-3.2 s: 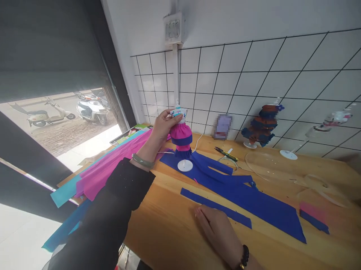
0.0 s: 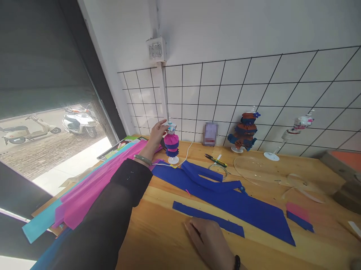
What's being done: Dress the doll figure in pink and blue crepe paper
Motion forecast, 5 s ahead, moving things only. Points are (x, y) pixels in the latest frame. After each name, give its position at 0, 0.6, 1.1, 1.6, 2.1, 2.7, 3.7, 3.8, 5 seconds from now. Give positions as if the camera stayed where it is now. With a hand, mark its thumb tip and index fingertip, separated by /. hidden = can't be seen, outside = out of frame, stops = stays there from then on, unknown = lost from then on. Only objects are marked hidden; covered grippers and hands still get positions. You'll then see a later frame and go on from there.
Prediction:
doll figure in pink and blue paper skirt: (171, 143) (172, 143) (172, 143) (172, 143) (172, 143) (178, 165) (196, 180) (198, 183) (203, 182)
narrow blue crepe paper strip: (209, 218) (209, 218) (206, 219) (207, 217) (206, 214) (222, 211) (224, 179) (224, 173) (206, 167)
left hand: (168, 126)/(168, 120) (161, 135)/(158, 132) (191, 208)/(194, 200) (192, 208)/(195, 209) (176, 133)/(164, 117) (184, 145)/(176, 128) (212, 172)/(203, 146) (214, 174)/(207, 152) (207, 178)/(203, 162)
right hand: (188, 221)/(197, 241) (189, 222)/(194, 240) (201, 218)/(199, 219) (197, 216)/(196, 217) (197, 212)/(196, 217) (209, 203)/(212, 208) unknown

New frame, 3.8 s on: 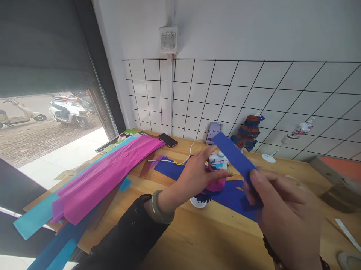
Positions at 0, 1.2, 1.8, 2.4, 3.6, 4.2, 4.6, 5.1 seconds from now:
narrow blue crepe paper strip: (248, 173) (223, 165) (225, 169) (230, 174) (225, 172) (226, 173) (230, 183) (228, 184)
left hand: (232, 173)/(223, 151) (222, 175)/(218, 160) (222, 176)/(220, 159) (223, 178)/(218, 157) (227, 179)/(218, 161) (226, 179)/(218, 159) (224, 177)/(213, 148) (219, 170)/(211, 143)
right hand: (252, 172)/(251, 193) (228, 169)/(229, 187) (227, 173)/(229, 188) (229, 182)/(231, 184) (220, 177)/(228, 184) (222, 181)/(226, 189) unknown

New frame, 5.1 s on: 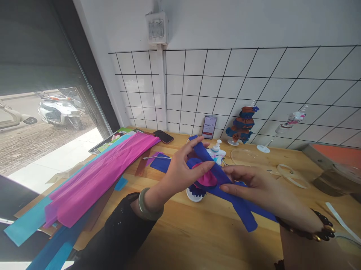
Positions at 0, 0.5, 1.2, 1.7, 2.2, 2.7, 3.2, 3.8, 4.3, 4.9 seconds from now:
narrow blue crepe paper strip: (222, 178) (222, 177) (220, 171) (218, 175) (216, 173) (214, 170) (213, 169) (212, 167) (212, 168) (215, 171)
left hand: (213, 164)/(204, 137) (207, 159)/(202, 135) (210, 161)/(201, 132) (209, 160)/(200, 131) (209, 158)/(199, 131) (210, 157)/(201, 132) (206, 152)/(203, 135) (211, 150)/(209, 143) (210, 149)/(209, 142) (196, 135)/(193, 130)
right hand: (219, 185)/(217, 186) (221, 185)/(223, 192) (221, 180)/(224, 189) (216, 184)/(216, 190) (213, 182)/(214, 189) (212, 179)/(223, 187) (212, 174)/(221, 171) (210, 174)/(220, 174) (211, 176)/(220, 173) (215, 181)/(213, 163)

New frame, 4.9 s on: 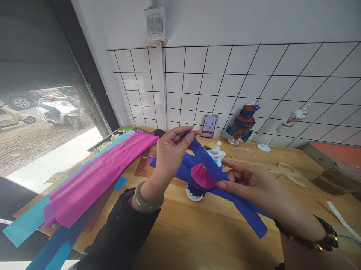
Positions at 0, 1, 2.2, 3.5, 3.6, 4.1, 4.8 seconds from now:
narrow blue crepe paper strip: (215, 171) (214, 164) stops
left hand: (196, 134)/(194, 129) (190, 122)/(185, 117) (214, 151)/(213, 145) (215, 161)/(220, 154) (215, 161)/(220, 154) (217, 160)/(222, 154) (203, 156)/(209, 148)
right hand: (216, 181)/(213, 162) (223, 181)/(225, 186) (216, 173)/(221, 170) (213, 173)/(228, 179) (214, 173)/(228, 180) (214, 173)/(228, 179) (215, 173)/(215, 172)

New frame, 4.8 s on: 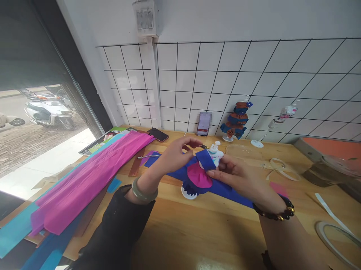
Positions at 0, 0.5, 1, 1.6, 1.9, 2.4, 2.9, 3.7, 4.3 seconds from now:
doll figure in pink and blue paper skirt: (201, 173) (201, 173) (198, 172) (199, 172) (199, 173) (200, 174) (197, 176) (199, 175) (194, 170)
narrow blue crepe paper strip: (206, 160) (200, 159) (196, 156) (198, 159) (201, 160) (203, 159) (202, 163) (202, 160) (195, 153)
left hand: (196, 154)/(203, 146) (213, 170)/(200, 138) (207, 168)/(199, 144) (208, 171)/(204, 147) (210, 173)/(206, 150) (211, 169)/(205, 149) (204, 156)/(205, 151) (209, 172)/(205, 147) (201, 164)/(197, 141)
right hand: (208, 171)/(209, 170) (205, 169)/(211, 172) (206, 176)/(201, 157) (206, 171)/(205, 170) (208, 172)/(217, 180) (209, 171)/(214, 182) (207, 174)/(214, 185) (209, 172)/(213, 183) (208, 169)/(203, 164)

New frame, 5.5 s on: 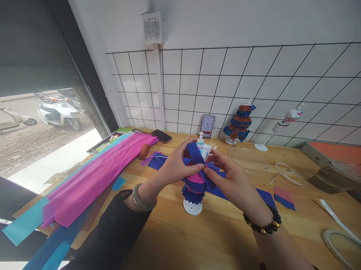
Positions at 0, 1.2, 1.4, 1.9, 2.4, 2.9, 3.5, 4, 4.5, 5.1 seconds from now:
left hand: (205, 166)/(198, 141) (200, 164)/(197, 137) (200, 165)/(198, 137) (203, 168)/(201, 139) (204, 167)/(196, 138) (205, 168)/(205, 155) (205, 170)/(206, 159) stops
right hand: (205, 167)/(207, 150) (214, 160)/(214, 146) (210, 163)/(210, 147) (206, 165)/(208, 150) (208, 164)/(218, 141) (207, 165)/(217, 141) (208, 166)/(215, 140) (208, 165)/(213, 143) stops

